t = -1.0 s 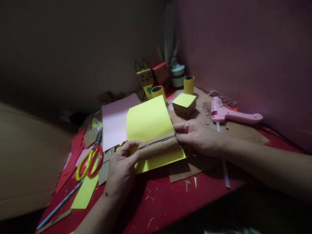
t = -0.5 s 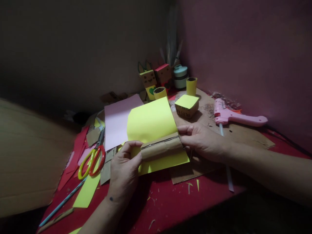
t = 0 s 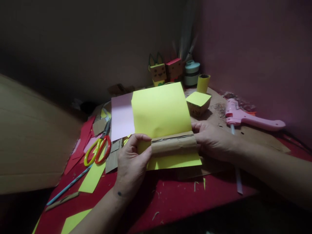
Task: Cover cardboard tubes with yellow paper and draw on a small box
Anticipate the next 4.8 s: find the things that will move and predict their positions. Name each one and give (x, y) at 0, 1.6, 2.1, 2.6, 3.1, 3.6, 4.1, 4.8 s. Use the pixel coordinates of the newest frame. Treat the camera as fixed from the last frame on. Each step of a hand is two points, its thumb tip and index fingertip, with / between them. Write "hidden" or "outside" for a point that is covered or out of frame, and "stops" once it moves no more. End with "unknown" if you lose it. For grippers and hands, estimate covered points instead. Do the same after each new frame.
brown cardboard tube: (174, 144) (173, 133) (176, 120) (179, 107) (185, 111) (185, 112) (184, 117) (182, 123)
large yellow paper sheet: (164, 122) (160, 115) (166, 100) (178, 72) (183, 80) (179, 83) (179, 89) (175, 96)
scissors with red and yellow handles: (101, 144) (100, 144) (105, 179) (121, 189) (143, 168) (151, 161) (151, 161) (154, 160)
left hand: (153, 146)/(148, 141) (98, 157)/(93, 152) (112, 193)/(109, 172) (125, 187)/(140, 191) (157, 187)/(160, 169) (153, 165)/(160, 176) (153, 167)/(158, 174) (157, 170)/(157, 174)
right hand: (182, 148)/(168, 126) (173, 129)/(163, 117) (174, 117)/(163, 105) (179, 100)/(176, 86) (185, 111)/(182, 97) (183, 110)/(178, 96) (182, 115)/(177, 104) (181, 120)/(176, 108)

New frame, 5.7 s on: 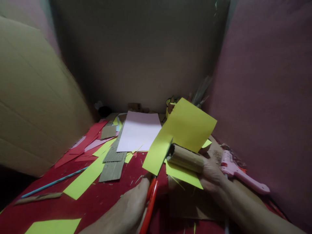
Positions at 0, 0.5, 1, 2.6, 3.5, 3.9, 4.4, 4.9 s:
brown cardboard tube: (186, 159) (186, 159) (184, 162) (186, 159) (180, 166) (178, 165) (175, 166) (174, 164)
large yellow paper sheet: (184, 135) (180, 139) (180, 141) (180, 141) (177, 142) (173, 144) (172, 146) (171, 143)
scissors with red and yellow handles: (153, 185) (152, 187) (153, 187) hidden (94, 169) stops
left hand: (157, 182)/(152, 203) (155, 190)/(152, 196) (162, 178)/(168, 191) unknown
right hand: (187, 151)/(184, 144) (186, 154)/(183, 144) (185, 158)/(179, 145) (186, 153)/(178, 144) (183, 157)/(180, 146) (182, 165)/(176, 150) (183, 163)/(179, 153) (191, 163)/(179, 146)

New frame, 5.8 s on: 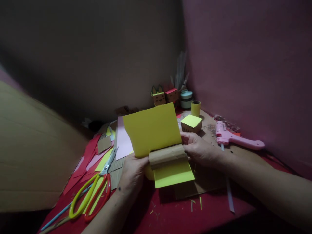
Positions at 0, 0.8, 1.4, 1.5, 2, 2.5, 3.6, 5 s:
brown cardboard tube: (168, 156) (171, 156) (171, 157) (171, 156) (170, 155) (169, 155) (170, 154) (174, 156)
large yellow paper sheet: (157, 138) (160, 139) (163, 143) (162, 143) (162, 143) (163, 143) (173, 173) (180, 180)
right hand: (173, 155)/(162, 138) (172, 154)/(162, 143) (172, 155)/(162, 147) (172, 156)/(162, 149) (172, 157)/(162, 145) (171, 156)/(163, 150) (173, 158)/(163, 149) (172, 146)/(164, 143)

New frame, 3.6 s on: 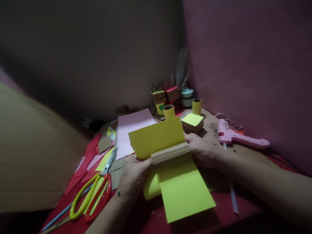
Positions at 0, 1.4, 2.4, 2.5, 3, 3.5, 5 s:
brown cardboard tube: (171, 154) (175, 155) (171, 156) (172, 156) (173, 162) (175, 156) (183, 133)
large yellow paper sheet: (175, 173) (181, 181) (175, 184) (176, 184) (175, 188) (173, 188) (177, 168)
scissors with red and yellow handles: (98, 183) (98, 183) (98, 183) (98, 183) (98, 183) (98, 183) (77, 196)
left hand: (163, 156)/(160, 149) (162, 157)/(162, 146) (166, 160)/(162, 145) (166, 161)/(164, 146) (165, 166)/(165, 149) (161, 160)/(165, 152) (89, 192)/(88, 178)
right hand: (174, 159)/(164, 149) (172, 146)/(164, 143) (173, 158)/(163, 147) (174, 158)/(163, 148) (173, 161)/(161, 156) (170, 148)/(164, 147) (183, 127)/(176, 119)

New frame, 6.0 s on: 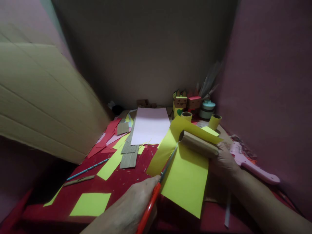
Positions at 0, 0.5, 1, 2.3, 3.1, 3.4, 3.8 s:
scissors with red and yellow handles: (158, 184) (163, 180) (163, 180) (166, 181) (167, 180) (167, 180) (168, 177)
left hand: (168, 184)/(170, 199) (170, 190)/(176, 185) (170, 188)/(176, 178) (166, 176)/(172, 192) unknown
right hand: (201, 140)/(196, 129) (200, 144)/(196, 129) (205, 141)/(197, 128) (201, 147)/(200, 135) (201, 146)/(201, 132) (200, 147)/(199, 135) (207, 140)/(201, 140)

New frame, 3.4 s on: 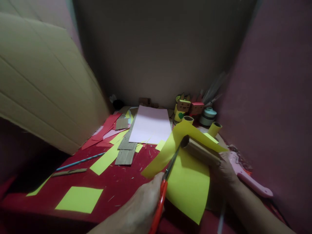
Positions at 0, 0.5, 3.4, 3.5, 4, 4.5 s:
brown cardboard tube: (201, 151) (202, 151) (193, 156) (193, 155) (184, 139) (188, 139)
large yellow paper sheet: (188, 177) (189, 176) (193, 182) (192, 182) (183, 173) (180, 167)
scissors with red and yellow handles: (164, 182) (166, 177) hidden hidden (136, 136) (123, 126)
yellow paper offcut strip: hidden hidden (163, 150) (162, 149) (150, 124) (138, 138)
left hand: (168, 173)/(171, 197) (171, 178)/(170, 180) unknown
right hand: (202, 152)/(201, 140) (209, 146)/(203, 145) (195, 146)/(188, 142) (195, 145)/(189, 140) (183, 134)/(177, 129) (188, 132)/(181, 130)

